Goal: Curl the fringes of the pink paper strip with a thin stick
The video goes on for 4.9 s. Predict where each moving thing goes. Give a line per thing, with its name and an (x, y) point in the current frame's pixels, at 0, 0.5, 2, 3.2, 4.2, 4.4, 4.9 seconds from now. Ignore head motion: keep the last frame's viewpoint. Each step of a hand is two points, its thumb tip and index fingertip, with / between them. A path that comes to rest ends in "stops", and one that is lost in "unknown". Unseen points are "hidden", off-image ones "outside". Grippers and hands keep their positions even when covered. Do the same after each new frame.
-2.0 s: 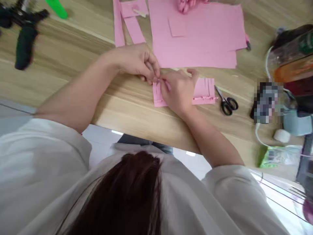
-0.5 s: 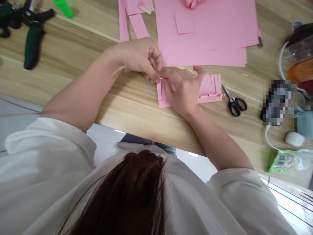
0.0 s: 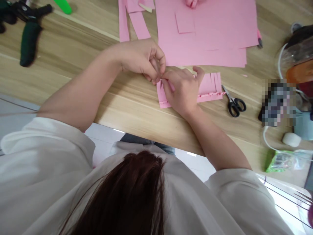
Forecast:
left hand: (153, 79)/(162, 77) (154, 82)/(158, 75) (153, 81)/(151, 69) (157, 80)/(158, 72) (161, 80)/(163, 69) (159, 80)/(162, 69) (158, 84)/(162, 72)

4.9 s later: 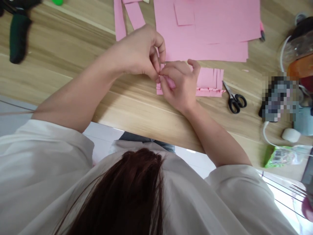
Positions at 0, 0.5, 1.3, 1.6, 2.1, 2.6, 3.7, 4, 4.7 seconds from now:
fringed pink paper strip: (190, 82) (192, 80) (190, 78) (190, 77) (190, 77) (189, 74) (187, 79) stops
thin wooden stick: (162, 75) (165, 71) (164, 74) (164, 75) (164, 74) (164, 73) (166, 63) (168, 67) (168, 68)
left hand: (157, 81)/(161, 68) (160, 73)/(164, 63) (157, 77)/(163, 67) (159, 76)/(164, 66) (159, 76)/(165, 67) (156, 75)/(162, 65) (159, 72)/(157, 65) (158, 75)/(158, 70) (156, 70)/(164, 69)
right hand: (162, 77)/(158, 79) (166, 73)/(162, 75) (162, 74)/(162, 76) (163, 76)/(162, 76) (163, 76)/(163, 78) (167, 75)/(164, 76) (174, 67)/(172, 68) (174, 70)/(168, 69) (175, 71)/(170, 71)

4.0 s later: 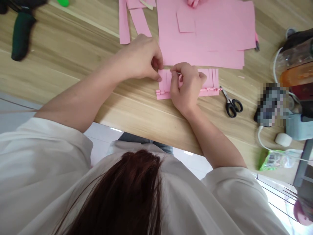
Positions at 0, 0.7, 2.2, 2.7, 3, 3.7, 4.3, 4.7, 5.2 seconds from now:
left hand: (159, 78)/(160, 74) (158, 73)/(166, 72) (164, 76)/(168, 67) (168, 76)/(168, 68) (167, 76)/(168, 66) (162, 75)/(171, 61) (160, 75)/(158, 65) (160, 77)/(156, 66) (157, 74)/(161, 72)
right hand: (175, 74)/(170, 72) (177, 75)/(171, 75) (169, 72)/(164, 73) (169, 73)/(165, 74) (170, 72)/(165, 74) (169, 72)/(164, 74) (169, 73)/(163, 75) (166, 74)/(161, 76) (165, 73)/(162, 74)

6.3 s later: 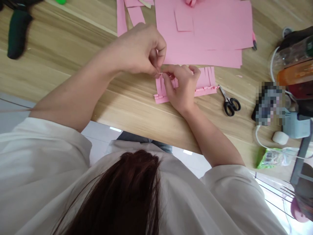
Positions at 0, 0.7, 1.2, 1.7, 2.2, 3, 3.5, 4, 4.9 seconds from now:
left hand: (155, 76)/(156, 71) (154, 76)/(156, 71) (153, 76)/(153, 71) (153, 78)/(153, 70) (152, 78)/(154, 70) (156, 82)/(163, 68) (159, 75)/(159, 64) (156, 77)/(156, 66) (158, 77)/(160, 65)

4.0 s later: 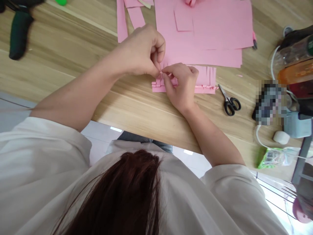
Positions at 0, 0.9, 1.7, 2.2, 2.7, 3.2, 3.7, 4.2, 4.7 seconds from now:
thin wooden stick: (164, 72) (164, 74) (164, 74) (163, 74) (171, 76) (174, 75) (172, 74) stops
left hand: (156, 76)/(156, 66) (158, 77)/(160, 65) (157, 77)/(161, 63) (156, 74)/(162, 65) (154, 76)/(162, 67) (151, 77)/(162, 60) (151, 80)/(163, 62) (153, 82)/(161, 67) (156, 74)/(158, 65)
right hand: (163, 75)/(159, 75) (162, 75)/(161, 79) (162, 74)/(161, 79) (161, 76)/(160, 78) (168, 71)/(170, 79) (171, 73)/(171, 76) (170, 76)/(172, 77) stops

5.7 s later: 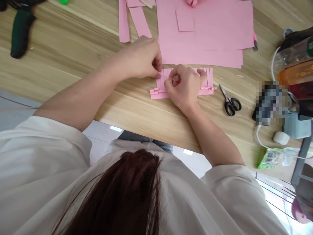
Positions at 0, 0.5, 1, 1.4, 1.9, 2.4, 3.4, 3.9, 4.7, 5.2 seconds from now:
thin wooden stick: (165, 76) (166, 77) (169, 74) (166, 70) (164, 71) (166, 71) (167, 71) (166, 71) (165, 72) (164, 73)
left hand: (157, 74)/(159, 75) (160, 75)/(163, 72) (161, 78)/(166, 69) (167, 66)/(171, 61) (164, 66)/(167, 62) (165, 75)/(164, 64) (162, 73)/(162, 67) (162, 77)/(162, 68) (159, 78)/(159, 69) (157, 78)/(156, 66)
right hand: (169, 78)/(170, 81) (168, 78)/(172, 82) (170, 74)/(168, 76) (170, 72)/(166, 72) (170, 72)/(164, 72) (170, 72)/(162, 72) (171, 71)/(164, 70) (170, 71)/(162, 70) (168, 71)/(161, 72) (164, 73)/(161, 76)

